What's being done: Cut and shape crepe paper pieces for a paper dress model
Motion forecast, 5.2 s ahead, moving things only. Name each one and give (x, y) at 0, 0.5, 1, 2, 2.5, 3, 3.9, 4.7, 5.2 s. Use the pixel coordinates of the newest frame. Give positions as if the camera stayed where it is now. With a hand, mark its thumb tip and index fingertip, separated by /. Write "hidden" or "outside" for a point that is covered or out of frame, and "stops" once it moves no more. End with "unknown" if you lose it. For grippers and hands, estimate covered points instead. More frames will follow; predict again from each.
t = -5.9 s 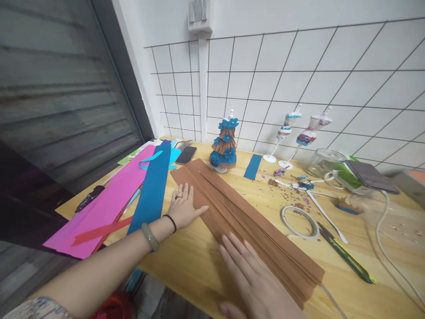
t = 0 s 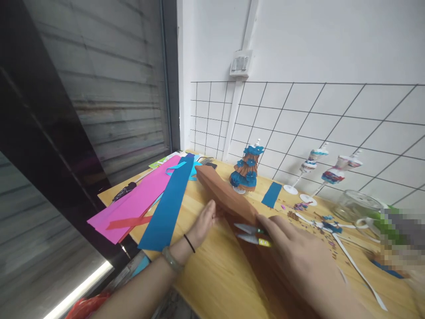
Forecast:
brown crepe paper sheet: (242, 226) (219, 237) (220, 244) (211, 244) (202, 249) (205, 253) (213, 275) (214, 254) (212, 231)
yellow and black thread snips: (256, 236) (252, 285) (255, 254) (213, 267) (244, 238) (251, 239) (215, 230) (258, 251) (244, 207)
left hand: (214, 203)/(222, 199) (203, 205)/(208, 199) (205, 203)/(214, 203) (214, 214)/(217, 211) (204, 223)/(210, 211) (196, 218)/(204, 216) (208, 221)/(212, 224) (200, 219)/(209, 214) (195, 190)/(199, 186)
right hand: (279, 240)/(256, 221) (245, 277)/(234, 261) (246, 256)/(253, 275) (218, 268)/(211, 270) (225, 245)/(224, 239) (239, 246)/(238, 240) (206, 239)/(201, 234) (243, 255)/(250, 268) (235, 212)/(232, 214)

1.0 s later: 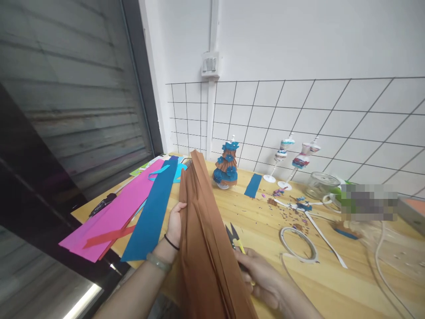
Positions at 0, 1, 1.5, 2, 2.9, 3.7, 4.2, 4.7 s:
brown crepe paper sheet: (205, 241) (196, 243) (189, 250) (192, 252) (201, 272) (200, 251) (199, 230) (204, 236)
yellow and black thread snips: (237, 244) (199, 264) (225, 231) (233, 231) (198, 228) (238, 240) (224, 202) (225, 213)
left hand: (188, 204)/(197, 202) (198, 213)/(201, 210) (188, 224)/(193, 211) (181, 219)/(189, 217) (193, 221)/(197, 223) (185, 220)/(194, 214) (178, 192)/(182, 188) (188, 203)/(175, 184)
right hand: (228, 247)/(237, 264) (202, 264)/(197, 267) (208, 241)/(208, 235) (222, 239)/(222, 234) (189, 238)/(185, 235) (225, 247)/(232, 258) (216, 208)/(215, 210) (217, 219)/(221, 227)

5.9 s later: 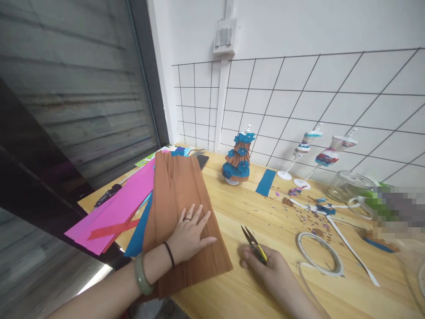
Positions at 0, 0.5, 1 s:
brown crepe paper sheet: (181, 213) (182, 222) (184, 218)
yellow and black thread snips: (255, 246) (243, 253) (252, 240)
left hand: (215, 239)/(211, 213) (232, 301)/(233, 268) (225, 272)/(230, 267)
right hand: (244, 248)/(247, 264) (235, 262)/(230, 249) (239, 248)/(237, 242)

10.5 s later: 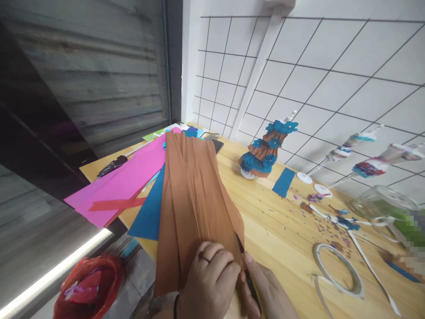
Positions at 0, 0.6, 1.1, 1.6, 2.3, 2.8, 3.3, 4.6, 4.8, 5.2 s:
yellow and black thread snips: (247, 269) (247, 269) (254, 274) (250, 264) (246, 259) (246, 259) (246, 259) (243, 251) (243, 251) (242, 247)
right hand: (245, 283)/(238, 265) (241, 272)/(236, 278) (252, 253)/(247, 290) (241, 239)/(243, 280) (240, 236)/(247, 288) (240, 237)/(247, 289) (240, 237)/(244, 280) (236, 231)/(242, 268) (236, 231)/(242, 266) (234, 226)/(239, 263)

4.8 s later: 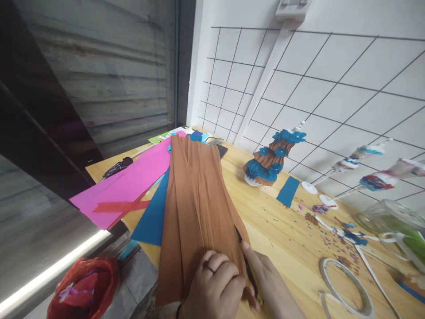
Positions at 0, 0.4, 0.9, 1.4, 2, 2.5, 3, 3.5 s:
yellow and black thread snips: (248, 262) (247, 258) (246, 255) (245, 251) (244, 248) (243, 245) (242, 241) (241, 239)
left hand: (245, 282)/(242, 289) (243, 281)/(243, 288) (248, 283)/(243, 290) (241, 276)/(242, 287) stops
right hand: (241, 240)/(246, 278) (239, 236)/(244, 275) (238, 233)/(243, 272) (237, 229)/(237, 262) (236, 227)/(236, 256) (235, 223)/(234, 251) (237, 221)/(241, 251) (235, 220)/(242, 248)

